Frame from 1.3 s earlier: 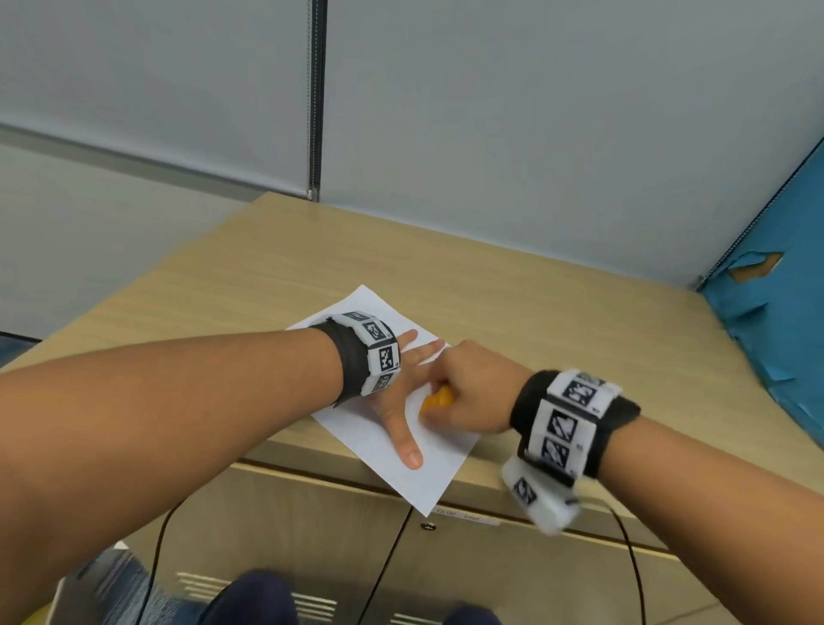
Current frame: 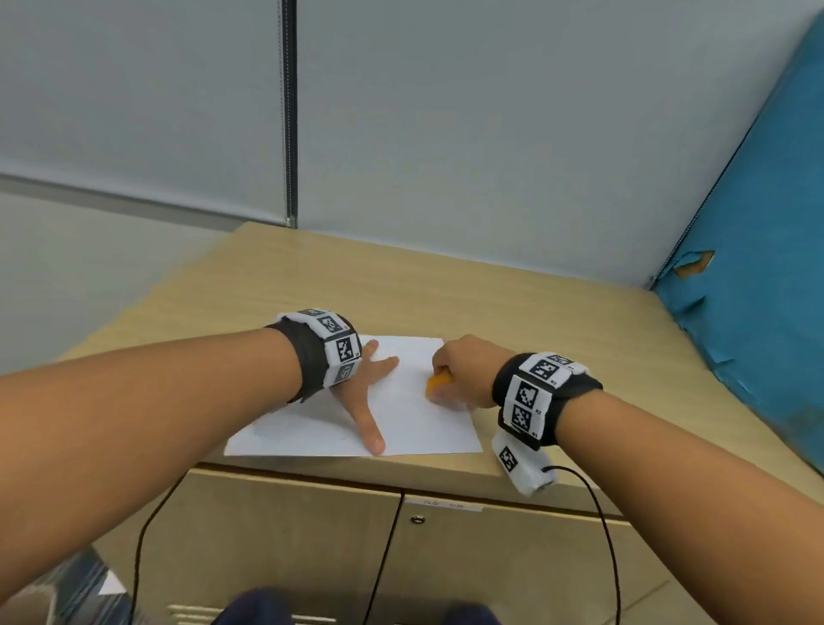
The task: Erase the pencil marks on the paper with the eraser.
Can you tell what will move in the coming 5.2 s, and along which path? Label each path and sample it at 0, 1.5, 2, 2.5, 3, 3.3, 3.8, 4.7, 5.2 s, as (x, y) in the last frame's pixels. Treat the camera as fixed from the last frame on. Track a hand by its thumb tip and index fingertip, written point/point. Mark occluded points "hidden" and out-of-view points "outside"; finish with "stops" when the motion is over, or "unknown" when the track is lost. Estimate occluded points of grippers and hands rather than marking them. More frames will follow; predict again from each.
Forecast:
orange eraser: (438, 381) (411, 397) (424, 385) (423, 391) (422, 375) (421, 360) (413, 380) (402, 403) (426, 364)
left hand: (380, 445)/(395, 352) (378, 448)/(433, 369) (375, 452)/(428, 365) (393, 452)/(425, 368) (362, 430)/(419, 367) (398, 432)/(407, 351) (374, 434)/(418, 358) (372, 443)/(422, 363) (374, 444)/(415, 354)
right hand: (435, 387)/(447, 387) (405, 398)/(417, 397) (420, 388)/(440, 390) (417, 391)/(434, 386) (421, 377)/(440, 381) (419, 357)/(438, 361) (407, 384)/(422, 382) (393, 418)/(414, 415) (420, 372)/(443, 369)

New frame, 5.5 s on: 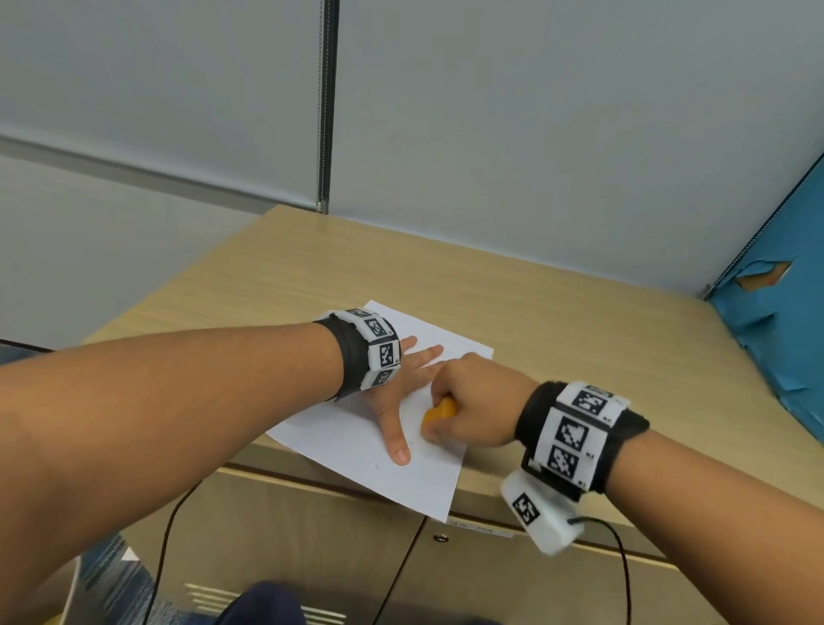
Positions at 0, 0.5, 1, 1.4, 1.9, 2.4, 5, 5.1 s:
white sheet of paper: (390, 401) (394, 402) (407, 416) (394, 409) stops
orange eraser: (439, 411) (459, 404) (461, 375) (442, 419) (456, 384) (441, 403) (447, 394) (425, 425)
left hand: (399, 458)/(453, 366) (421, 459)/(446, 352) (413, 451)/(436, 354) (403, 458)/(457, 371) (401, 459)/(454, 365) (398, 460)/(449, 370) unknown
right hand: (429, 424)/(453, 423) (445, 413)/(469, 415) (453, 385)/(466, 384) (430, 435)/(450, 431) (445, 399)/(467, 398) (431, 414)/(454, 415) (435, 398)/(457, 401) (414, 428)/(445, 426)

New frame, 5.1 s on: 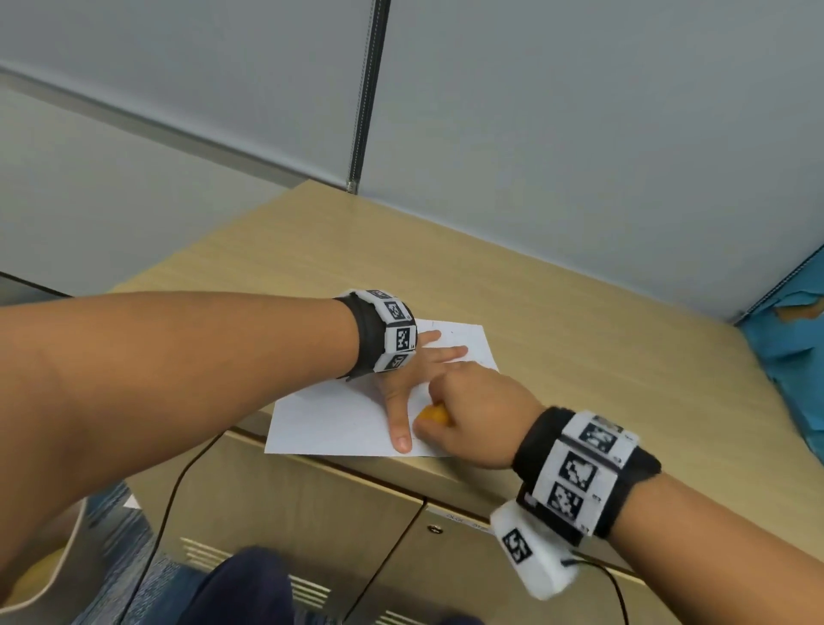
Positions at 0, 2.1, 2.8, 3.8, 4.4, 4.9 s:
white sheet of paper: (394, 388) (396, 417) (423, 432) (422, 388) stops
orange eraser: (434, 415) (475, 395) (480, 369) (455, 384) (475, 358) (460, 379)
right hand: (422, 416)/(454, 419) (462, 401)/(480, 402) (470, 374)/(486, 378) (446, 389)/(469, 398) (459, 364)/(481, 370) (452, 385)/(476, 390)

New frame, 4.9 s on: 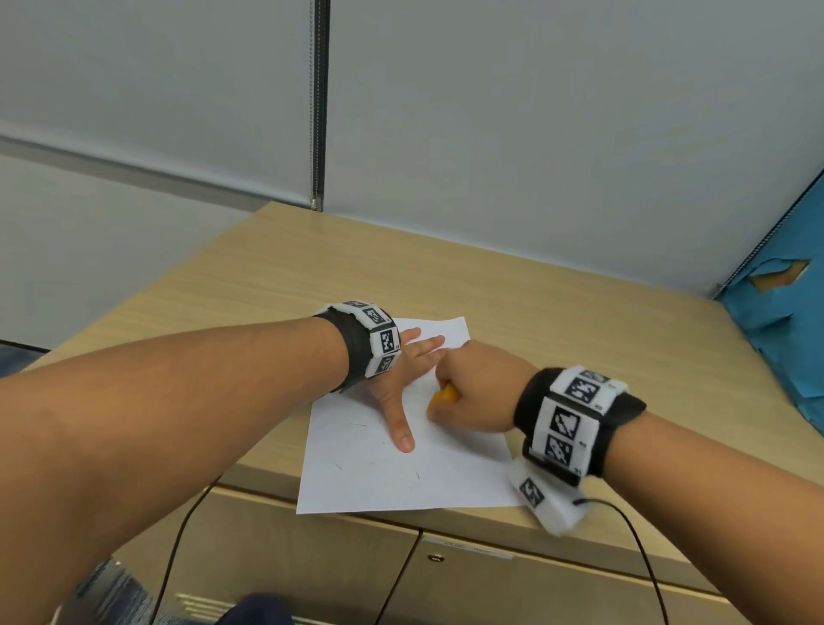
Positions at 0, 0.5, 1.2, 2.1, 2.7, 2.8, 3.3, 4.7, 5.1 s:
orange eraser: (443, 396) (444, 400) (449, 389) (452, 388) (480, 399) (482, 391) (461, 382) (455, 376) (449, 389)
left hand: (404, 445)/(445, 346) (403, 446)/(445, 347) (402, 450)/(448, 348) (407, 455)/(450, 347) (411, 461)/(410, 351) (400, 453)/(395, 352) (433, 455)/(453, 363) (418, 463)/(449, 367) (417, 464)/(448, 367)
right hand: (435, 403)/(460, 405) (433, 409)/(467, 409) (439, 395)/(466, 393) (442, 391)/(472, 389) (472, 411)/(486, 409) (474, 402)/(484, 397) (449, 391)/(460, 387) (444, 383)/(471, 388) (440, 398)/(467, 399)

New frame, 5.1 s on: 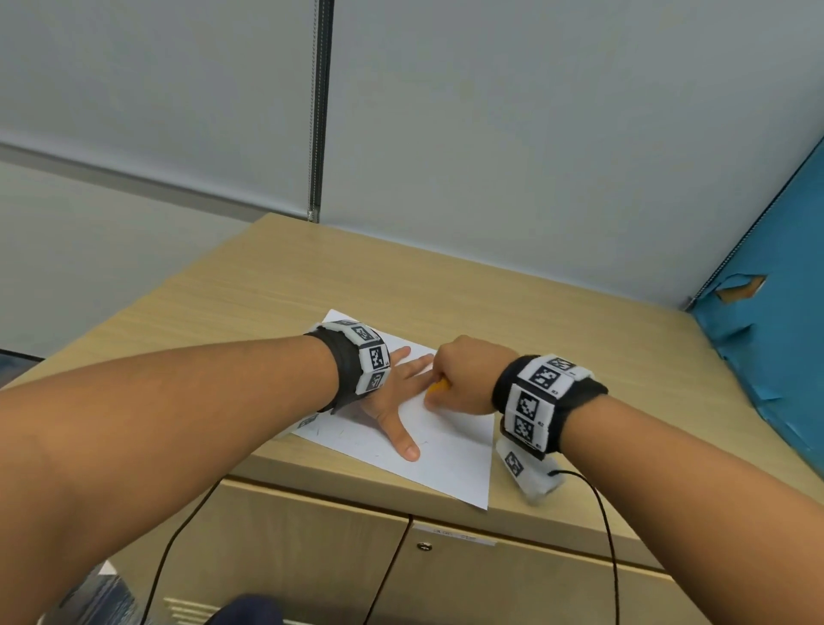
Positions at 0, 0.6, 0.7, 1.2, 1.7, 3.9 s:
white sheet of paper: (398, 405) (383, 406) (378, 417) (373, 422) (374, 424) (390, 406)
orange eraser: (438, 387) (458, 395) (456, 382) (433, 391) (412, 425) (456, 405)
left hand: (408, 456)/(437, 369) (405, 405)/(395, 352) (393, 422)/(390, 357) (373, 461)/(438, 368) (372, 460)/(437, 370) (418, 444)/(408, 347)
right hand: (429, 395)/(454, 396) (457, 399)/(480, 396) (457, 390)/(476, 391) (426, 394)/(444, 396) (404, 434)/(426, 430) (441, 420)/(467, 420)

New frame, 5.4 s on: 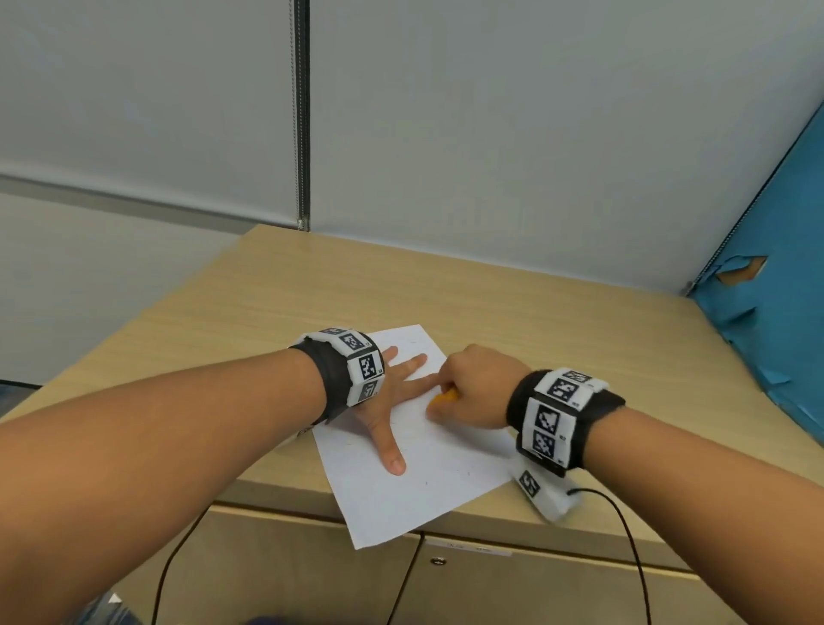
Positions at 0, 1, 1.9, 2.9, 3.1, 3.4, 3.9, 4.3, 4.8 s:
white sheet of paper: (403, 428) (403, 428) (392, 420) (379, 430) (379, 430) (379, 430) (379, 430) (380, 433) (396, 438)
orange eraser: (443, 399) (417, 419) (452, 393) (421, 434) (444, 393) (430, 412) (408, 433) (443, 438) (464, 392)
left hand: (393, 468)/(441, 376) (389, 472)/(434, 383) (394, 447)/(385, 373) (395, 471)/(435, 395) (391, 471)/(439, 379) (392, 473)/(438, 382) (393, 472)/(434, 377) (405, 469)/(433, 373) (409, 471)/(433, 378)
right hand: (425, 410)/(454, 408) (410, 420)/(427, 421) (451, 392)/(467, 391) (418, 441)/(433, 436) (438, 398)/(463, 398) (428, 412)/(448, 409) (409, 430)/(425, 423) (438, 438)/(468, 442) (461, 398)/(482, 401)

